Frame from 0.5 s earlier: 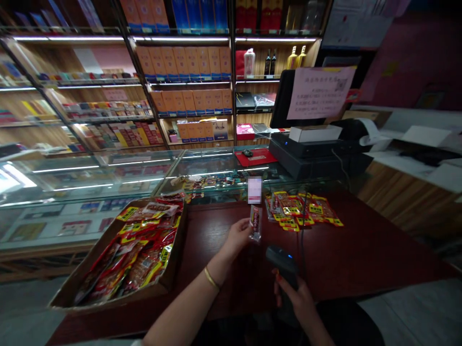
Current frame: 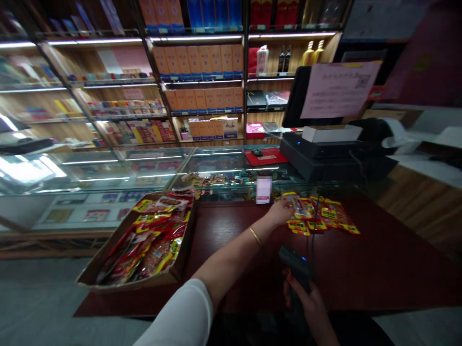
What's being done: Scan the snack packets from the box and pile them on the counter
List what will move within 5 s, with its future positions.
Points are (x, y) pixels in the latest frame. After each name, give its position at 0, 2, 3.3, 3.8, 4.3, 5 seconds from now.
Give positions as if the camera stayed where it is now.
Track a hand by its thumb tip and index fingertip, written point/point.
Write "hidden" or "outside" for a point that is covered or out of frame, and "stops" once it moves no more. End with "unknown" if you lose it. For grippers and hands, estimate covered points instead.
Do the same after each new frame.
black handheld barcode scanner: (297, 267) (265, 281) (300, 269) (295, 268) (294, 267) (297, 270)
small clear sausage packet: hidden hidden hidden (176, 205) (202, 236) (227, 256)
left hand: (297, 212)/(297, 206) (219, 256)/(227, 255) unknown
right hand: (289, 275)/(284, 275) (259, 297)/(261, 305) (287, 273)/(285, 271) (287, 274)/(284, 270) (286, 274)/(282, 270) (288, 278)/(283, 273)

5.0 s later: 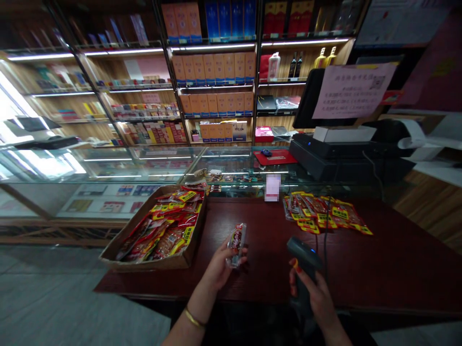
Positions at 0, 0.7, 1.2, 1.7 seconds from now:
black handheld barcode scanner: (306, 260) (299, 259) (280, 263) (282, 262)
small clear sausage packet: (236, 245) (262, 212) (260, 220) (261, 223)
left hand: (237, 246)/(238, 234) (261, 211)/(259, 211) (254, 217)/(262, 216) (254, 220)/(262, 219)
right hand: (296, 267)/(292, 264) (292, 265)/(286, 268) (274, 274)/(275, 288) (274, 270)/(273, 284)

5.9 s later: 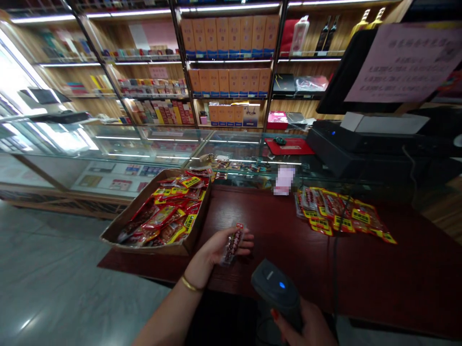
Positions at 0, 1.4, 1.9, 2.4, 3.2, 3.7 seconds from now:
black handheld barcode scanner: (278, 291) hidden hidden (316, 262) stops
small clear sausage packet: (232, 246) (323, 253) (369, 249) (366, 251) stops
red snack packet: hidden hidden hidden hidden (235, 199) (256, 211)
left hand: (241, 229)/(248, 233) (316, 254)/(330, 240) (358, 260)/(366, 249) (183, 211)/(182, 201) (225, 191)/(228, 196) (258, 215)/(258, 212)

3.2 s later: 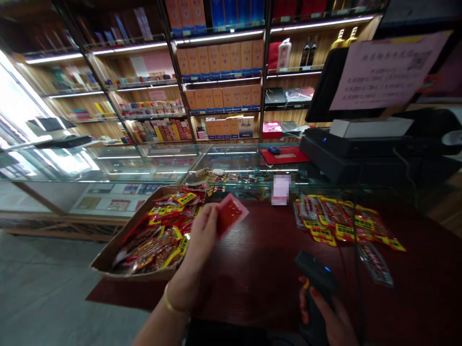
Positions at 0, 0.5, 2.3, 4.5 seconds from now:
black handheld barcode scanner: (318, 276) (318, 275) (299, 275) (324, 282)
red snack packet: (230, 214) (254, 225) (255, 220) (346, 259)
left hand: (218, 207)/(222, 212) (256, 228)/(257, 225) (255, 223)/(256, 217) (248, 209)/(262, 221)
right hand: (309, 285)/(301, 285) (309, 285)/(303, 286) (293, 285)/(292, 304) (312, 291)/(303, 289)

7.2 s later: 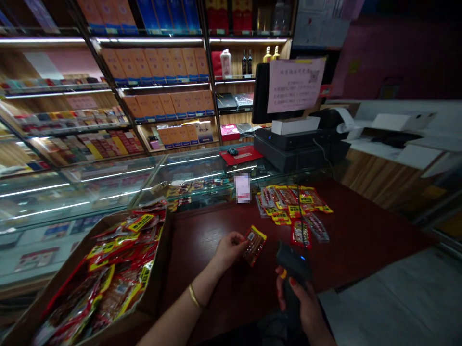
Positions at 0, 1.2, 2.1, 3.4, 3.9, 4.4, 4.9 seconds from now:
black handheld barcode scanner: (294, 265) (296, 273) (295, 272) (269, 278) (267, 274) (258, 270) (266, 270)
yellow-edged spicy strip packet: (253, 245) (314, 235) stops
red snack packet: hidden hidden (112, 257) (217, 228) (219, 229) (227, 232) (226, 238)
left hand: (251, 239)/(245, 242) (147, 244)/(150, 232) (103, 267)/(113, 254) (219, 227)/(223, 221) (220, 228)/(225, 223) (229, 232)/(234, 228) (225, 236)/(231, 237)
right hand: (289, 275)/(278, 273) (287, 284)/(281, 281) (284, 282)/(280, 287) (263, 298)/(264, 315) (260, 291)/(262, 309) (252, 284)/(255, 303) (260, 285)/(261, 304)

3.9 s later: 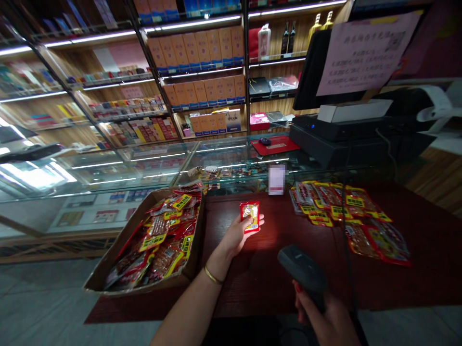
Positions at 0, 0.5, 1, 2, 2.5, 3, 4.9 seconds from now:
black handheld barcode scanner: (303, 271) (293, 265) (304, 267) (314, 266) (318, 265) (315, 268) hidden
red snack packet: (250, 217) (258, 221) (256, 227) (342, 242) stops
large yellow-edged spicy strip packet: (155, 233) (155, 233) (155, 233) (155, 233) (157, 229) (168, 224) (324, 232)
left hand: (253, 216)/(256, 212) (262, 222)/(265, 219) (256, 224)/(261, 226) (231, 234)/(234, 223) (163, 232)/(149, 225) (162, 235)/(154, 217) (302, 229)/(321, 226)
right hand: (297, 286)/(294, 303) (287, 277)/(286, 295) (300, 281)/(296, 298) unknown

